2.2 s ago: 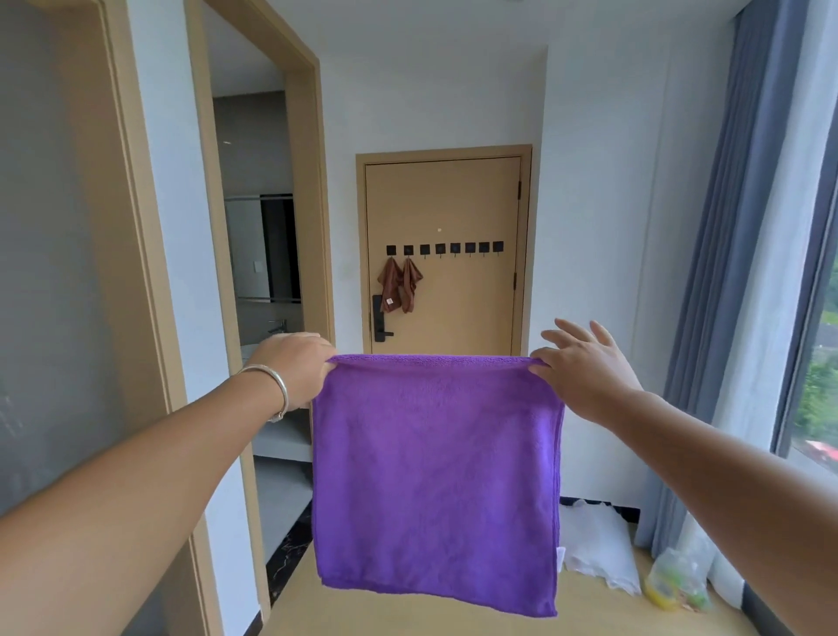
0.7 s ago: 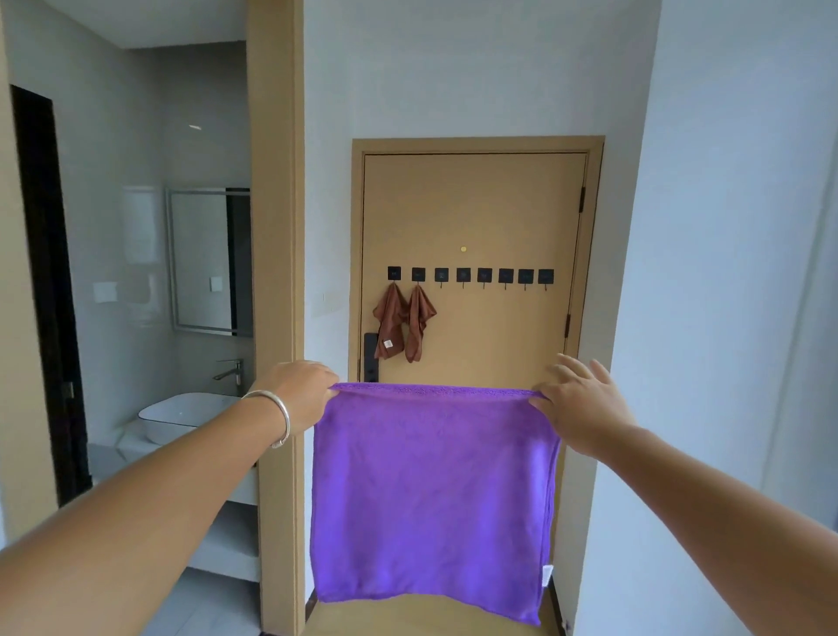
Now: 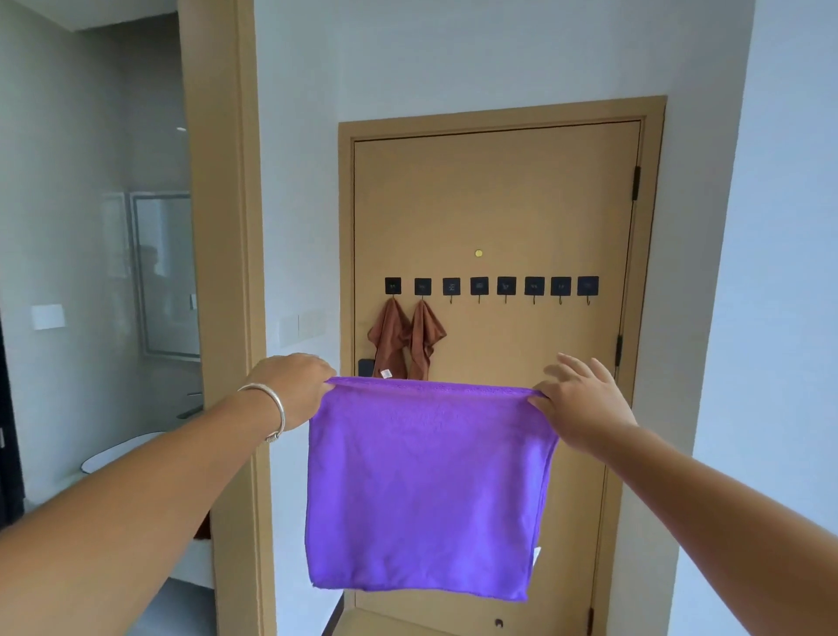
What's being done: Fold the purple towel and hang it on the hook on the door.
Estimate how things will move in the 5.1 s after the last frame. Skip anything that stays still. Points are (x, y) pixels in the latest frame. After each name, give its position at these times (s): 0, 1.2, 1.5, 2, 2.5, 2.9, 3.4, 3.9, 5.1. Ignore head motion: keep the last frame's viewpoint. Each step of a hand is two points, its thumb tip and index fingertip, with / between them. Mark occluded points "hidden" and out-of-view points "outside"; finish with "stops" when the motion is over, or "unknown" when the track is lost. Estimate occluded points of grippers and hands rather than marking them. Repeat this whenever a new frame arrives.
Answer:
purple towel: (427, 486) (434, 369) (441, 350) (440, 344) (446, 329) (443, 340) (449, 351) (447, 340) hidden
left hand: (323, 377)/(318, 394) (388, 318)/(388, 320) (397, 306)/(403, 307) (404, 309)/(415, 309) (417, 297)/(431, 287) (418, 305)/(422, 304) (439, 334)/(443, 329) (446, 310)/(443, 314) (611, 386)/(643, 356)
right hand: (535, 398)/(528, 391) (479, 318)/(482, 318) (484, 303)/(484, 307) (480, 308)/(469, 311) (474, 298)/(470, 292) (469, 305)/(466, 301) (460, 329)/(459, 321) (480, 327)/(484, 327) (633, 413)/(673, 398)

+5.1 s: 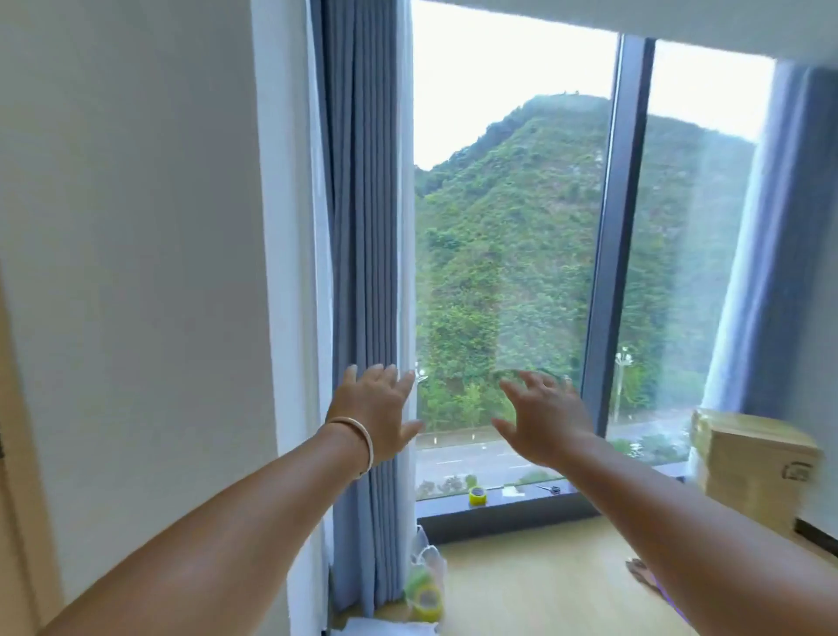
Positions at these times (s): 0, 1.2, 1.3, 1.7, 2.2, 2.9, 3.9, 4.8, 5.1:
left hand: (426, 414)/(414, 359) outside outside outside outside outside outside outside (810, 381)/(788, 371)
right hand: (489, 415)/(498, 376) outside outside outside outside outside outside outside (836, 375)/(819, 367)

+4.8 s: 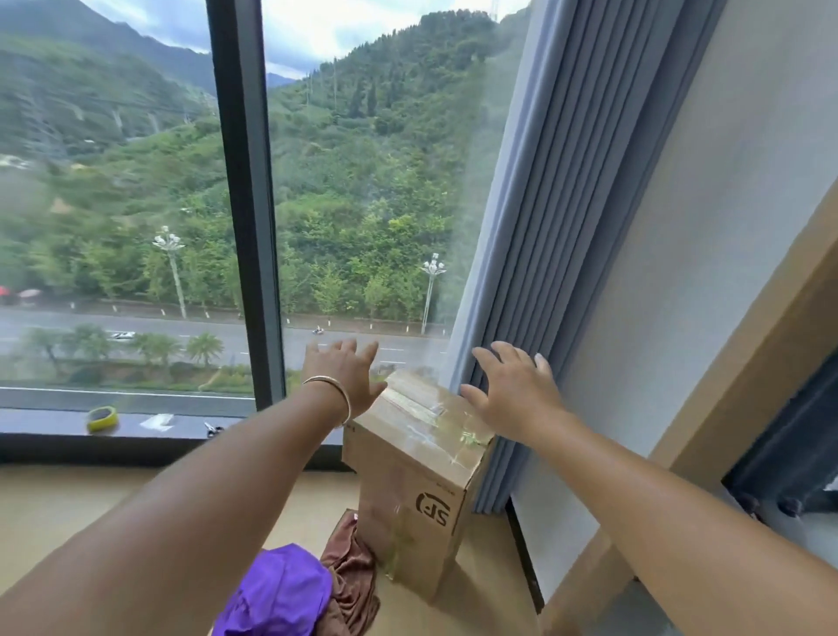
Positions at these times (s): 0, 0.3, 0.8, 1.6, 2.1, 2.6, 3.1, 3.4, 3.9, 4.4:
purple towel: (281, 593) (281, 593) (281, 593) (281, 593) (282, 603) (279, 599) (210, 593) outside outside outside
left hand: (389, 375)/(376, 335) (336, 376)/(325, 346) (285, 476)/(267, 462) (272, 613)/(255, 599) (250, 582)/(246, 592) (243, 587)/(241, 604) (152, 600)/(155, 621) outside outside outside
right hand: (461, 381)/(475, 345) (390, 374)/(396, 350) (331, 456)/(327, 442) (308, 593)/(303, 579) (280, 578)/(275, 567) (276, 559)/(275, 564) (214, 551)/(209, 558) (104, 603)/(100, 611) outside outside

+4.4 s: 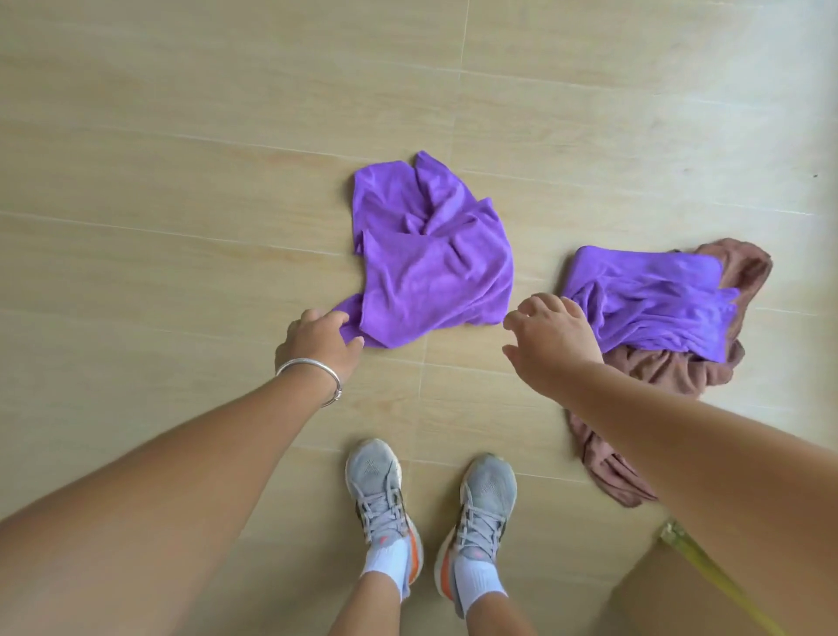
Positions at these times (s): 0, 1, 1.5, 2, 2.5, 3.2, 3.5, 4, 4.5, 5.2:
purple towel: (426, 256) (430, 272) (422, 254) (383, 122) hidden (422, 194) (421, 286) (426, 268) (416, 256) (416, 256)
left hand: (355, 334)/(343, 315) (360, 160)/(353, 172) (342, 206)/(348, 203) (193, 4)/(205, 22) unknown
right hand: (503, 342)/(506, 319) (424, 161)/(437, 144) (466, 159)/(474, 164) outside unknown

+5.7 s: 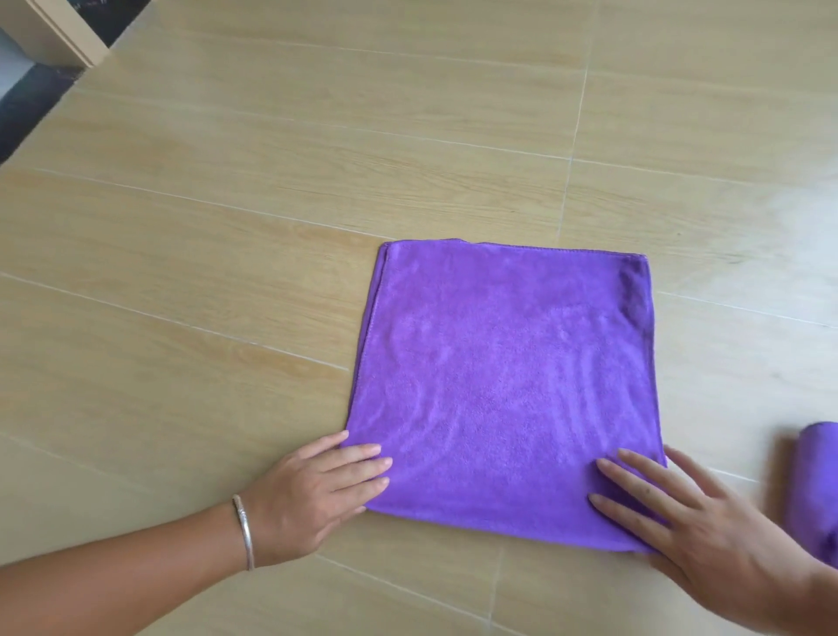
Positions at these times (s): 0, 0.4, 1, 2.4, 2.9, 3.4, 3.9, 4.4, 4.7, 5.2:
purple towel: (504, 393) (512, 353) (509, 321) hidden hidden hidden hidden hidden hidden hidden
left hand: (366, 499)/(384, 483) (386, 306)/(378, 308) (395, 252)/(393, 254) unknown
right hand: (634, 535)/(600, 486) (662, 342)/(647, 321) (655, 279)/(650, 276) unknown

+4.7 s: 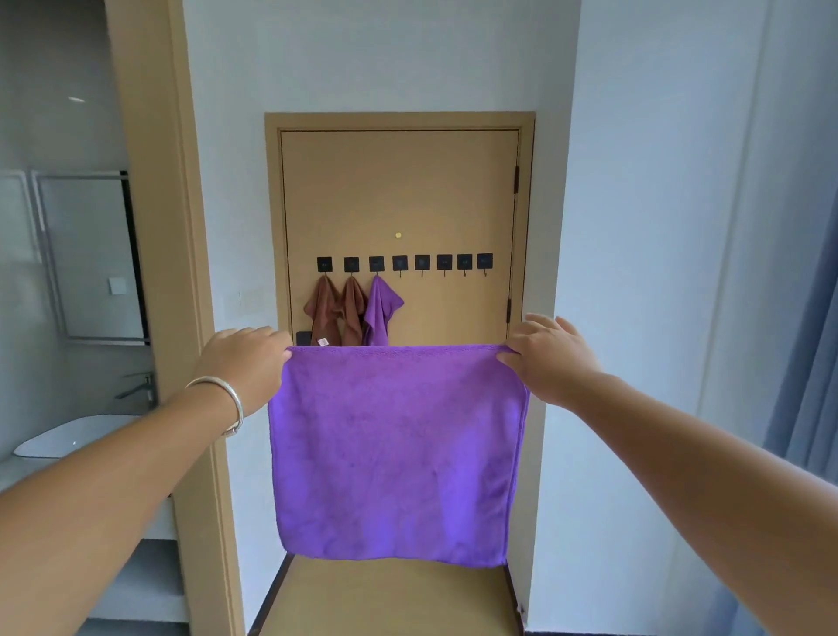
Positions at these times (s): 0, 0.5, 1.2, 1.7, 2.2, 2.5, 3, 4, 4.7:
purple towel: (395, 454) (396, 390) (383, 333) (385, 311) (398, 295) (401, 296) (397, 304) (400, 292) hidden
left hand: (280, 344)/(276, 357) (328, 314)/(326, 321) (346, 291)/(347, 297) (355, 290)/(366, 292) (372, 271)/(386, 266) (378, 278)/(385, 278) (389, 296)/(393, 295) (407, 308)/(409, 300) (439, 317)/(455, 307)
right hand: (499, 348)/(503, 354) (458, 318)/(461, 322) (433, 296)/(437, 301) (433, 288)/(426, 290) (425, 272)/(414, 269) (421, 276)/(418, 275) (407, 301)/(405, 293) (422, 325)/(429, 314) (449, 323)/(463, 313)

